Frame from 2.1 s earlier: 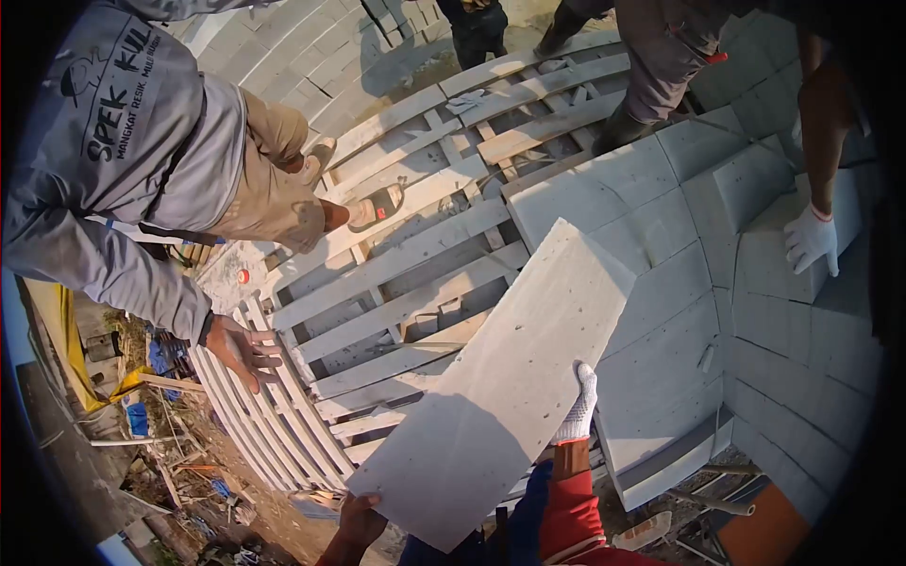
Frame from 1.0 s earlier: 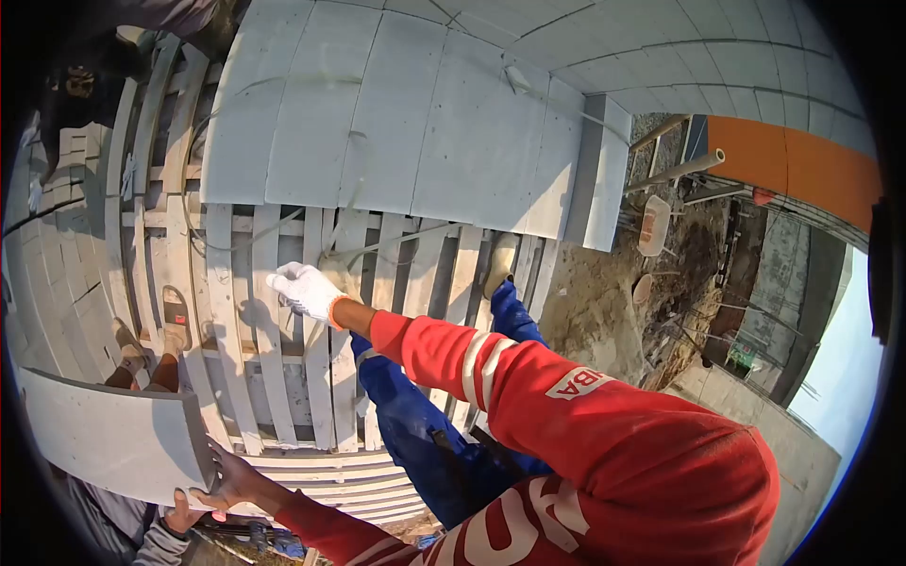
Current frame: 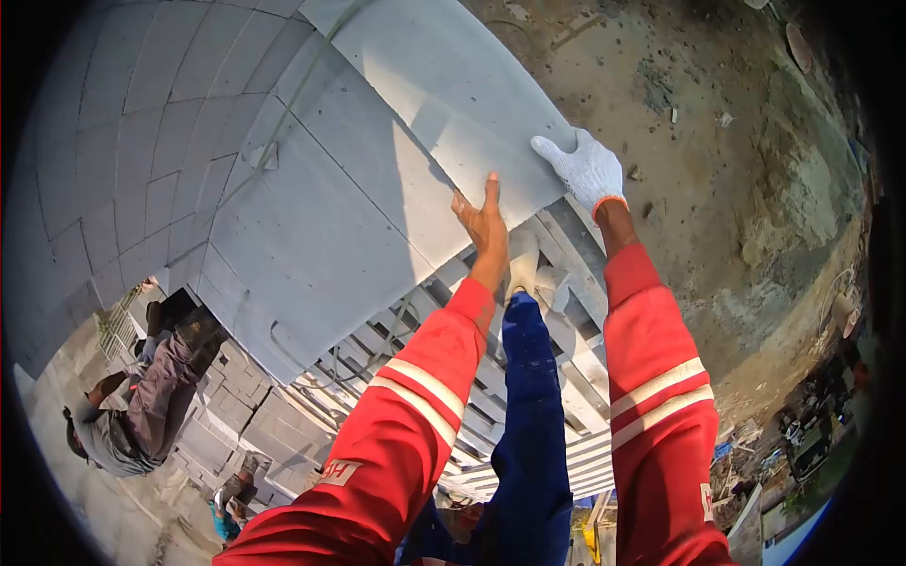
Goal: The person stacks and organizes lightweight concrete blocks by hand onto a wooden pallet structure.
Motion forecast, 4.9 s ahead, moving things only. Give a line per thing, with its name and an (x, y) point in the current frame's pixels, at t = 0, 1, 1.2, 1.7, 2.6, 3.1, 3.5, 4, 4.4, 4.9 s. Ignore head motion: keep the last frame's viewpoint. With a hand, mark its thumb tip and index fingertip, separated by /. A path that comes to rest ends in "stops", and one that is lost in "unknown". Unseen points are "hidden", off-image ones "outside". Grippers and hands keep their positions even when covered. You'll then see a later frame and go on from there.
light grey concrete block: (460, 106) (341, 392) (348, 402) (316, 474) (292, 509) hidden hidden hidden hidden hidden
light grey concrete block: hidden (427, 69) (427, 69) (427, 69) (427, 69) (427, 69) (482, 113) (503, 117) (500, 96) (454, 85)
left hand: (491, 178)/(459, 183) (356, 495)/(358, 456) (369, 493)/(362, 464) (354, 536)/(364, 516) (344, 530)/(356, 520) (312, 471)/(319, 466) (381, 246)/(328, 215) (414, 224)/(343, 193) stops
right hand: (536, 145)/(574, 140) (413, 242)/(415, 248) (378, 278)/(386, 276) (259, 437)/(274, 425) (272, 494)/(271, 482) (348, 365)/(367, 362) (575, 162)/(587, 184) (612, 126)/(579, 120) (614, 116)/(592, 117) (602, 150)/(599, 136)

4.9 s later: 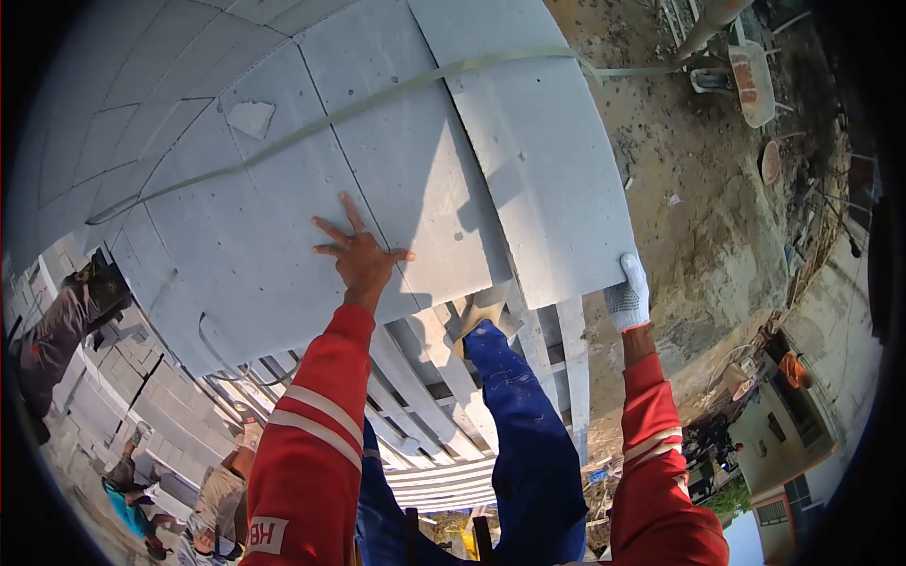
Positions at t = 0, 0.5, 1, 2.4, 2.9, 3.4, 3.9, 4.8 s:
light grey concrete block: (538, 149) (610, 401) (597, 373) (203, 523) (184, 528) (187, 522) hidden hidden
left hand: (411, 257)/(340, 197) (445, 277)/(387, 238) (556, 314)/(586, 313) (241, 528)/(243, 513) (282, 537)/(287, 539) (241, 512)/(236, 506) (314, 474)/(307, 461) unknown
right hand: (628, 257)/(619, 235) (635, 469)/(696, 422) (707, 418)/(707, 352) (201, 542)/(185, 507) (200, 534)/(187, 504) (201, 515)/(201, 489) (452, 421)/(462, 419) (583, 509)/(570, 508)

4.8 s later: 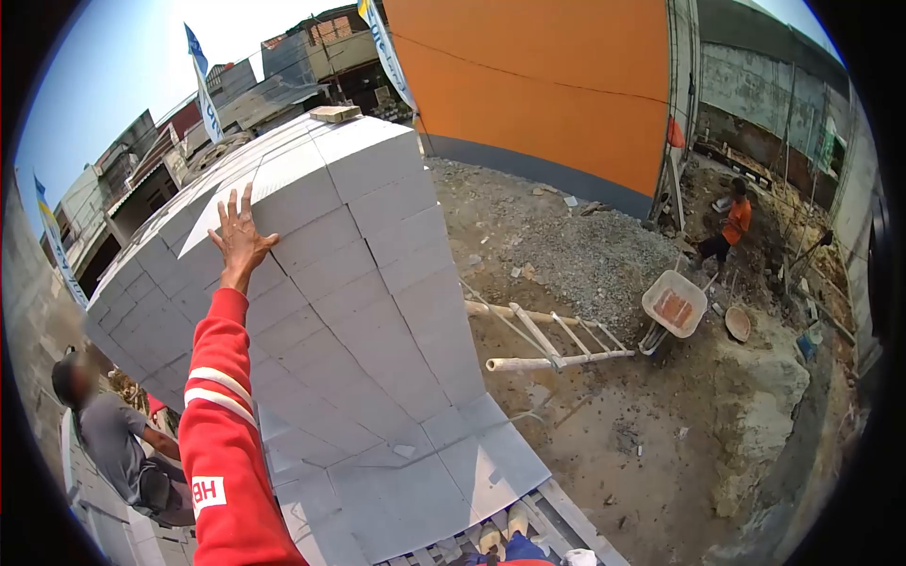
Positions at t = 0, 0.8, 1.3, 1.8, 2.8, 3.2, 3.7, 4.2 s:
light grey concrete block: (470, 460) (470, 460) (470, 460) (470, 460) (470, 460) (470, 460) (484, 486) (496, 479)
left hand: (275, 242)/(250, 190) (269, 218)/(240, 183) (277, 231)/(249, 192) (275, 241)/(245, 199) (289, 249)/(254, 212) (480, 525)/(469, 530) (481, 517)/(484, 526) (489, 507)/(493, 501)
right hand: (567, 550)/(562, 554) outside outside outside (602, 516)/(600, 518) (578, 524)/(577, 523) (504, 497)/(515, 493) (517, 479)/(523, 482)

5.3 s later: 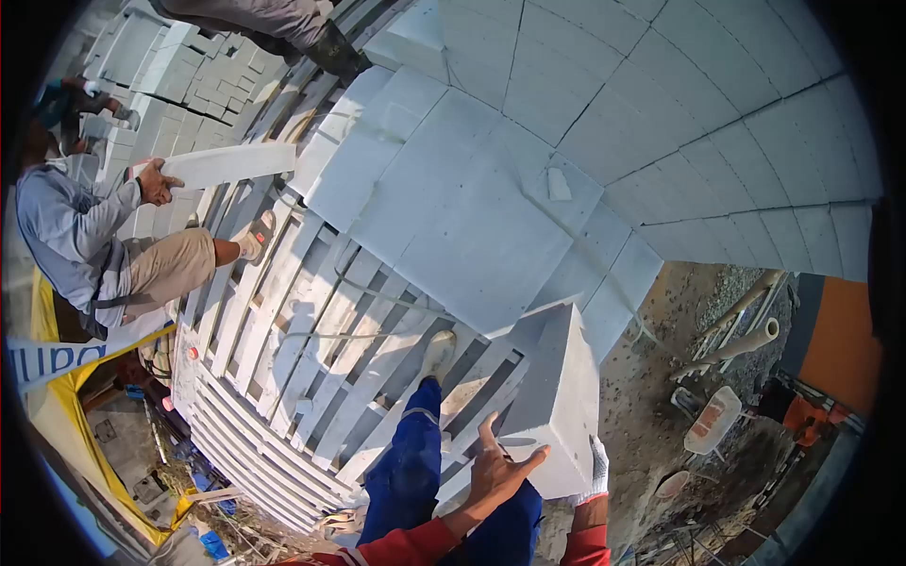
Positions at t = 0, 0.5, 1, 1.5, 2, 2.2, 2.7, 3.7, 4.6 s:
light grey concrete block: (552, 396) (577, 393) (574, 378) (577, 381) (553, 409) (442, 395) (167, 227) (85, 157) hidden
light grey concrete block: (527, 248) (527, 248) (527, 248) (527, 248) (527, 248) (527, 248) (527, 248) (527, 248) (516, 303)
left hand: (547, 449)/(505, 418) (618, 422)/(583, 384) (394, 415)/(370, 395) (339, 506)/(335, 504) (243, 375)/(263, 369) (359, 363)/(393, 381) (174, 275)/(205, 237) (185, 298)/(211, 295) (486, 334)/(475, 333)
right hand: (595, 435)/(574, 425) (590, 457)/(640, 414) (595, 444)/(663, 408) (603, 437)/(659, 409) (524, 497)/(611, 441) (347, 498)/(418, 422) (56, 328)/(50, 232) (86, 211)/(116, 157) (519, 336)/(535, 341)

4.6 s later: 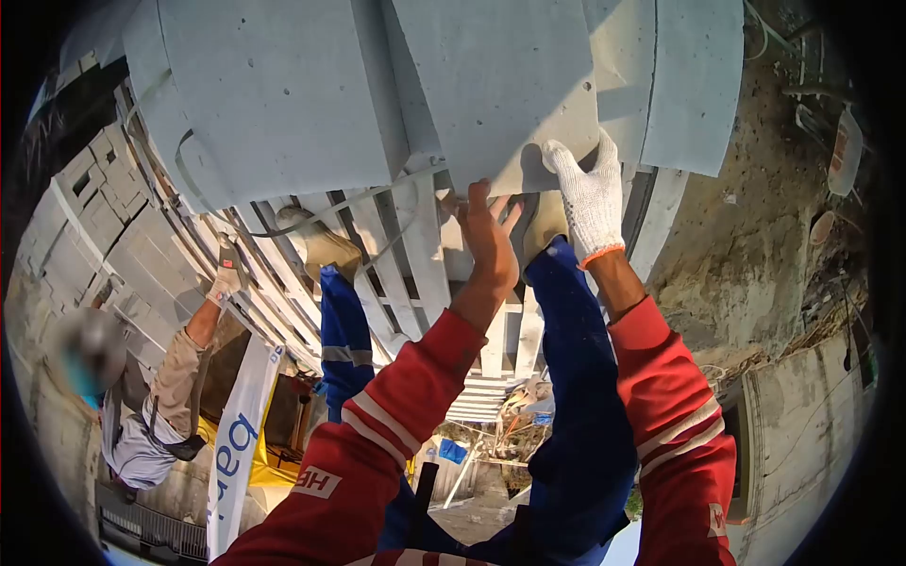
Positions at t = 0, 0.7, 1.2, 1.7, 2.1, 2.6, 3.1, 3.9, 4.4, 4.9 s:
light grey concrete block: (507, 78) (550, 43) outside (246, 492) (144, 449) (126, 441) hidden hidden hidden hidden
light grey concrete block: (694, 85) (694, 85) (694, 85) (694, 85) (694, 85) (694, 85) (694, 85) (683, 95) (730, 116) (804, 245)
left hand: (483, 180)/(477, 176) (549, 171)/(514, 144) (394, 193)/(458, 163) (263, 536)/(295, 527) (194, 493)/(204, 480) (172, 473)/(171, 454) (142, 347)/(145, 335) (574, 141)/(581, 45) (582, 135)/(571, 42) (777, 145)/(709, 107)
right hand: (551, 145)/(595, 128) (626, 123)/(638, 113) (716, 1)/(642, 9) outside/(342, 531) (143, 432)/(155, 396) (111, 398)/(125, 390) (498, 267)/(486, 250) (694, 142)/(669, 125) (730, 183)/(710, 159) (801, 384)/(779, 329)

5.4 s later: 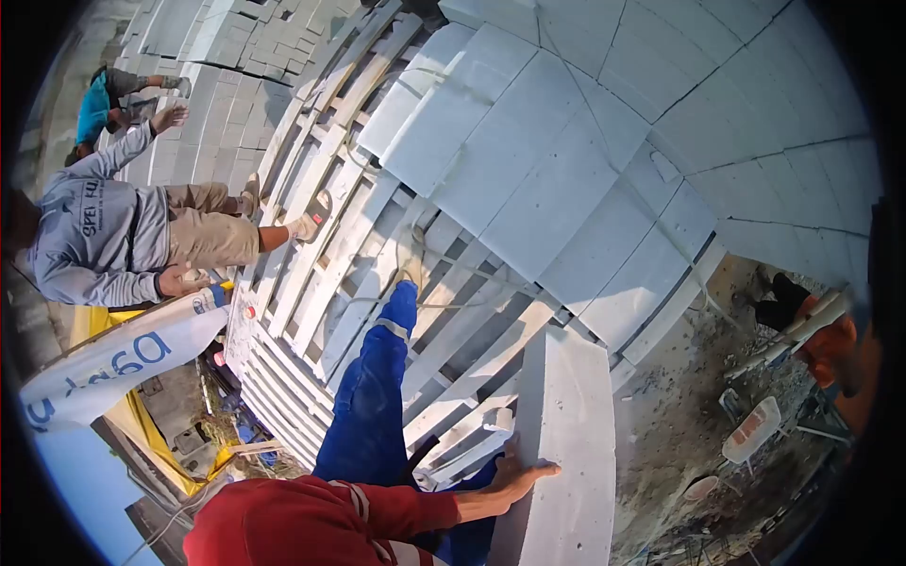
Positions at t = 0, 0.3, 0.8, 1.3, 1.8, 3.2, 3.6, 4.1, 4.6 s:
light grey concrete block: (563, 453) (301, 284) (159, 189) (212, 162) hidden hidden hidden hidden hidden
light grey concrete block: (569, 184) (569, 184) (569, 184) (569, 184) (569, 184) (581, 225) (581, 237) (535, 343) (412, 322)
left hand: (558, 465)/(518, 437) (346, 320)/(335, 296) (177, 216)/(197, 211) (179, 186)/(186, 188) (425, 247)/(418, 236) (533, 276)/(534, 271) (511, 312)/(499, 318) (532, 297)/(522, 300) (401, 311)/(402, 281)
right hand: (596, 558)/(592, 535) (419, 461)/(446, 427) (238, 253)/(276, 268) (246, 173)/(262, 198) (452, 250)/(469, 264) (587, 290)/(584, 299) (593, 331)/(582, 325) (554, 425)/(544, 417) (431, 459)/(456, 433)

